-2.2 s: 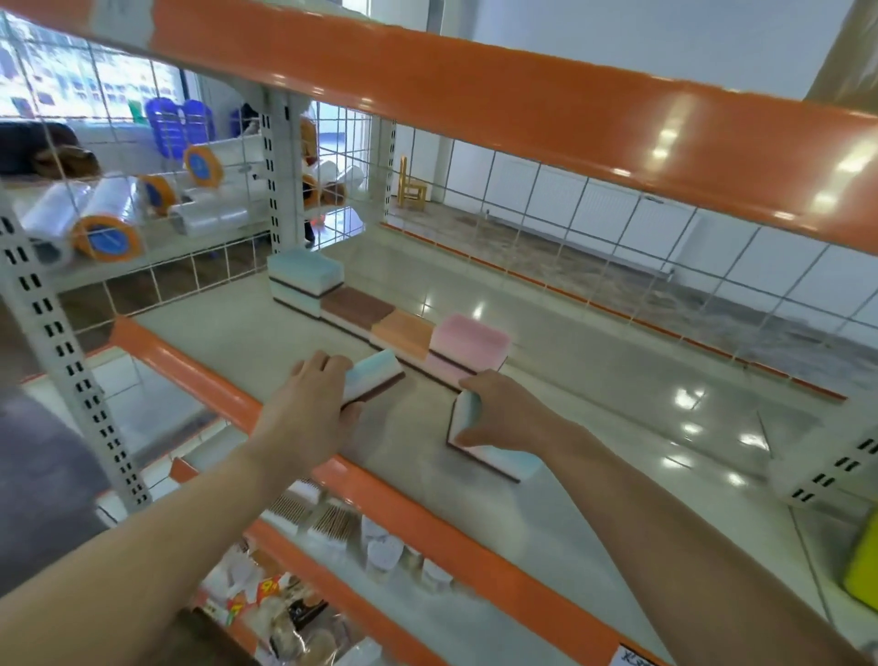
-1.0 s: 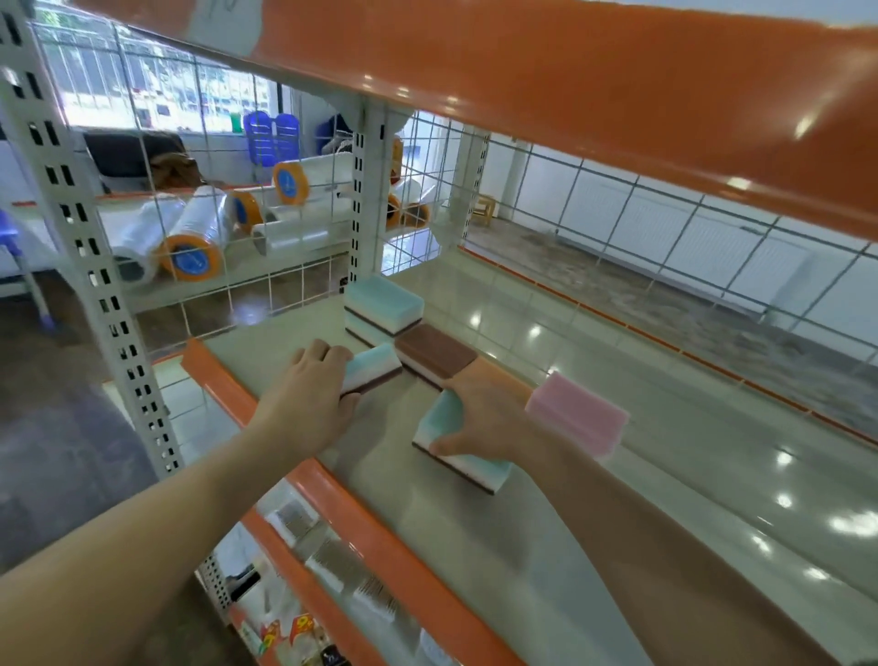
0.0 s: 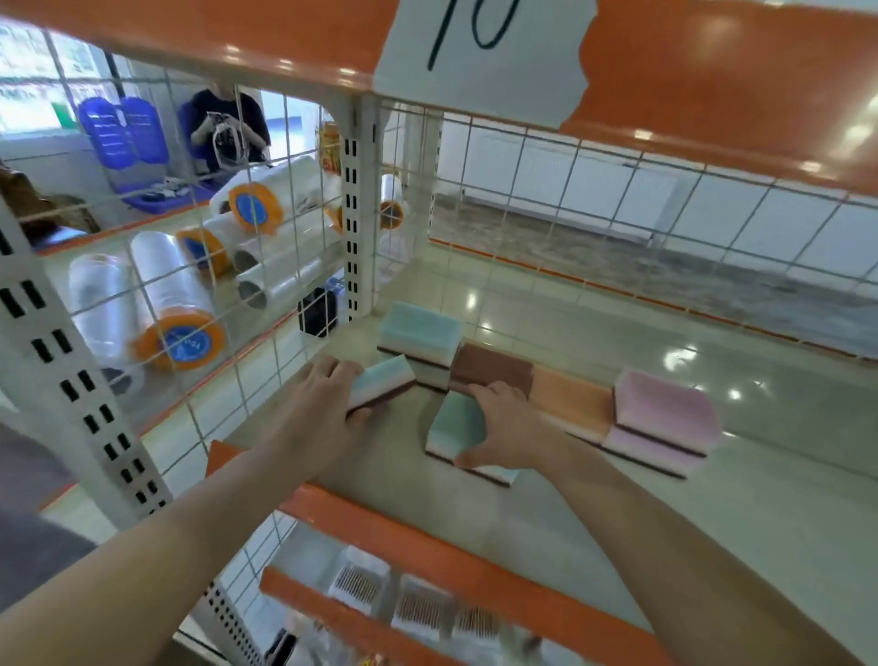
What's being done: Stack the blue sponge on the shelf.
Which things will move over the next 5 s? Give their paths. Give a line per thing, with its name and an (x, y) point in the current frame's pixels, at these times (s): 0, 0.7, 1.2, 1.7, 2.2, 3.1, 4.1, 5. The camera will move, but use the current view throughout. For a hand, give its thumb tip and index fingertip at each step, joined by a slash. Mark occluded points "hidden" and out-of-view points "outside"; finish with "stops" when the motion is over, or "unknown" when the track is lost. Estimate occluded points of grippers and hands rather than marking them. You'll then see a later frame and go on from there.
light blue sponge: (471, 437) (471, 379) (437, 320) (417, 307) (415, 308) (425, 305) stops
light blue sponge: (377, 383) (361, 375) (345, 378) (344, 382) (344, 381) (408, 415) (410, 424) (413, 396)
left hand: (371, 397)/(362, 353) (355, 393)/(343, 350) (342, 396)/(327, 353) (338, 397)/(329, 354) (340, 395)/(330, 352) (401, 439)/(395, 390) (403, 415)/(402, 400) (418, 395)/(407, 369)
right hand: (452, 460)/(464, 381) (468, 398)/(474, 333) (437, 342)/(447, 284) (416, 319)/(423, 280) (417, 316)/(423, 288) (481, 352)/(487, 305) (473, 394)/(467, 360) (468, 403)/(471, 364)

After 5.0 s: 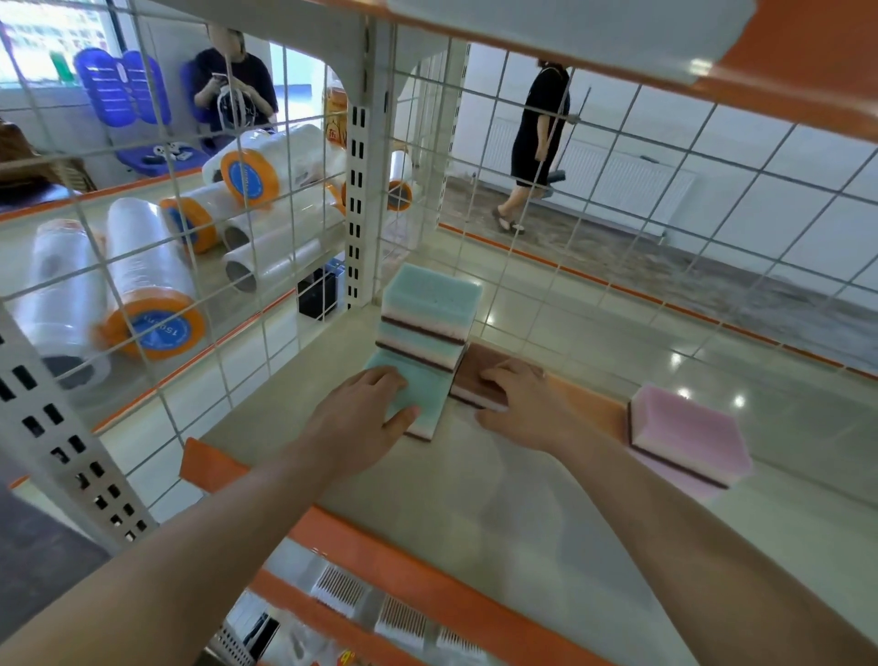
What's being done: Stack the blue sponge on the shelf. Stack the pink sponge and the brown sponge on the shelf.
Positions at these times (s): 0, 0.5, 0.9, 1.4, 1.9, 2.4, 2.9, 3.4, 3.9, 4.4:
left hand: (418, 401)/(407, 370) (417, 400)/(411, 366) (440, 427)/(437, 399) (502, 490)/(497, 455) (691, 615)/(669, 556) outside outside outside outside outside
right hand: (472, 411)/(477, 367) (477, 411)/(479, 365) (507, 440)/(501, 404) (593, 509)/(581, 472) outside/(779, 622) outside outside outside outside unknown

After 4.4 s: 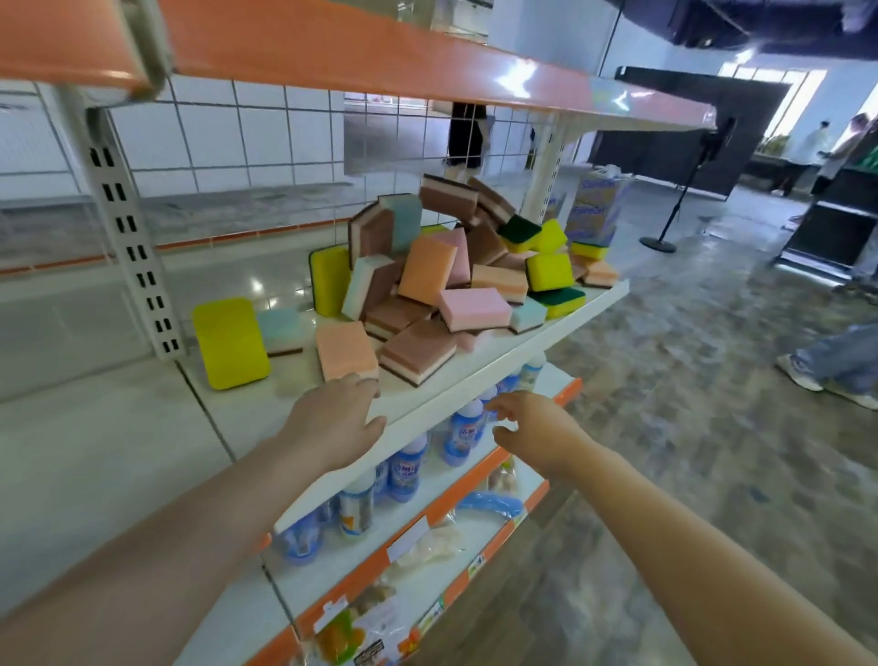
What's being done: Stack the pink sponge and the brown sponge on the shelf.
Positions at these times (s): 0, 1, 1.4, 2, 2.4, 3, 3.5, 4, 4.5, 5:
pink sponge: (475, 308) (474, 308) (467, 310) (462, 305) (440, 294) (305, 386) (120, 530) outside outside outside
brown sponge: (417, 350) (430, 346) (429, 346) (424, 345) (395, 334) (229, 460) outside outside outside hidden
left hand: (387, 404)/(382, 377) (440, 350)/(411, 325) (442, 356)/(407, 329) (439, 356)/(400, 329) (408, 353)/(360, 319) (255, 492)/(164, 445) outside outside unknown
right hand: (495, 425)/(483, 397) (483, 331)/(490, 285) (473, 328)/(474, 282) (473, 326)/(468, 277) (452, 320)/(450, 268) (320, 420)/(314, 343) (139, 581)/(140, 460) outside outside outside

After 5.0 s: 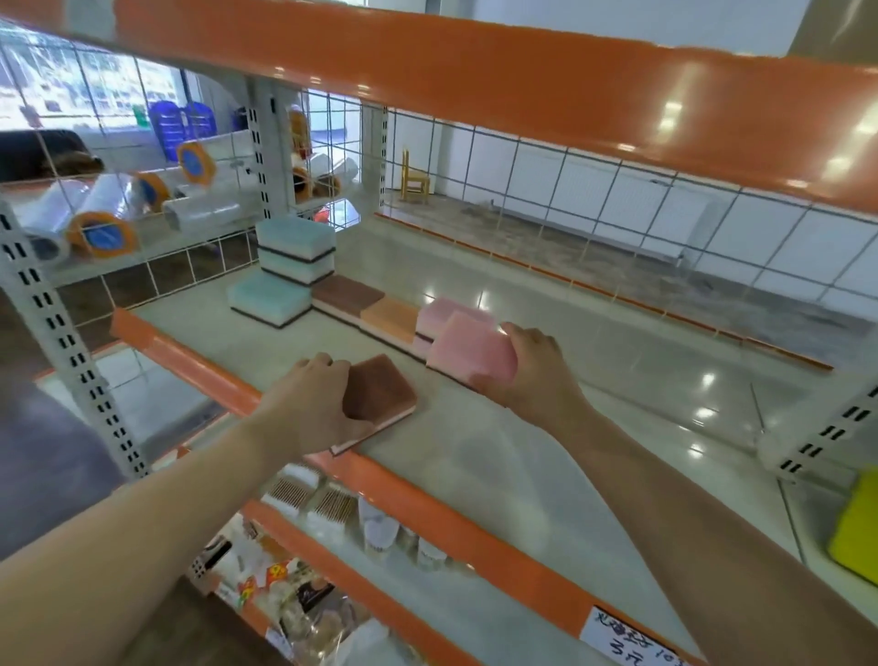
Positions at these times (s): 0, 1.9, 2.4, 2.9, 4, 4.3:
pink sponge: (472, 350) hidden (463, 302) stops
brown sponge: (375, 395) (357, 336) (341, 336) (323, 336) (345, 286) (350, 275)
left hand: (379, 419)/(354, 375) (353, 359)/(369, 308) unknown

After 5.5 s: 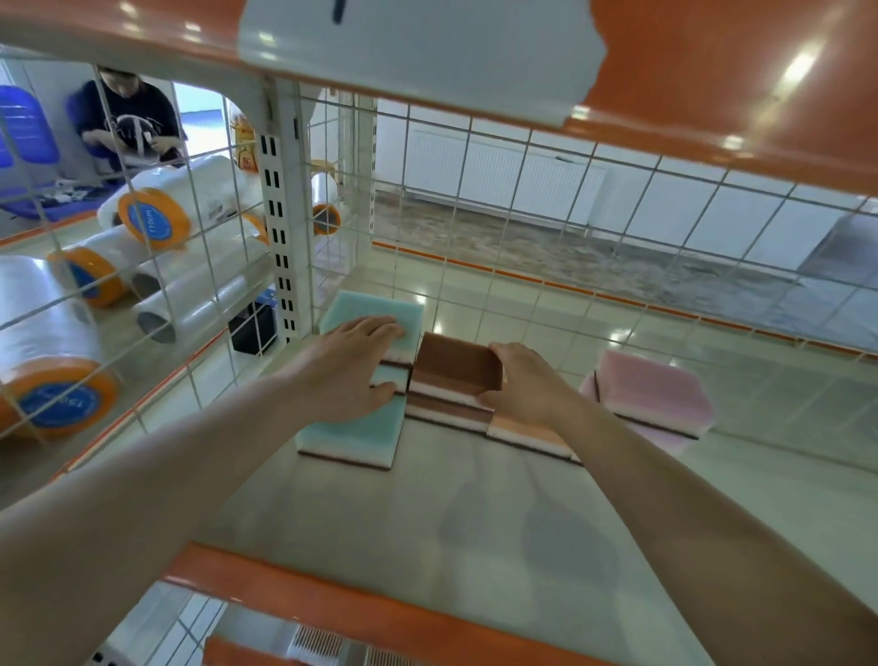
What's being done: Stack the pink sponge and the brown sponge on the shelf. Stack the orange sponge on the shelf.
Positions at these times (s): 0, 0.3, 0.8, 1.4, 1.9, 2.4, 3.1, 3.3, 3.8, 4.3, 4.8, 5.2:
left hand: (400, 380)/(406, 316) (401, 383)/(407, 318) (411, 373)/(422, 317) (461, 421)/(471, 396) (583, 499)/(581, 458) (743, 603)/(729, 550) outside outside outside outside outside outside
right hand: (471, 396)/(482, 363) (471, 396)/(480, 363) (471, 394)/(486, 343) (548, 435)/(540, 404) (693, 528)/(679, 468) outside outside outside outside outside outside outside

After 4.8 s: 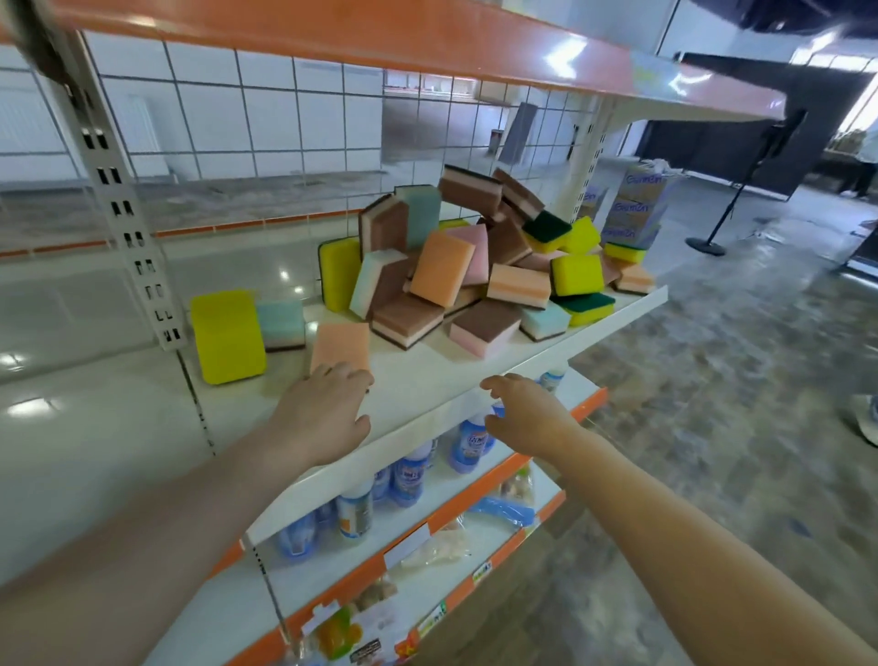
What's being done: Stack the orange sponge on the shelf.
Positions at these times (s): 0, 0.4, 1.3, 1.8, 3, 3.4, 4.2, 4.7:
orange sponge: (519, 286) (519, 286) (518, 284) (508, 288) (497, 308) (450, 326) (421, 341) (397, 357)
orange sponge: (340, 350) (340, 350) (340, 350) (340, 350) (340, 350) (343, 352) (340, 355) (316, 377)
left hand: (374, 405)/(375, 368) (401, 374)/(404, 344) (458, 319)/(460, 308) (466, 319)/(461, 309) (415, 359)/(400, 336) (376, 373)/(342, 347) (361, 370)/(310, 345) (334, 400)/(282, 366)
right hand: (485, 408)/(478, 371) (505, 376)/(503, 343) (525, 304)/(532, 271) (519, 297)/(525, 268) (511, 324)/(522, 292) (470, 344)/(470, 298) (434, 367)/(440, 314) (416, 382)/(416, 322)

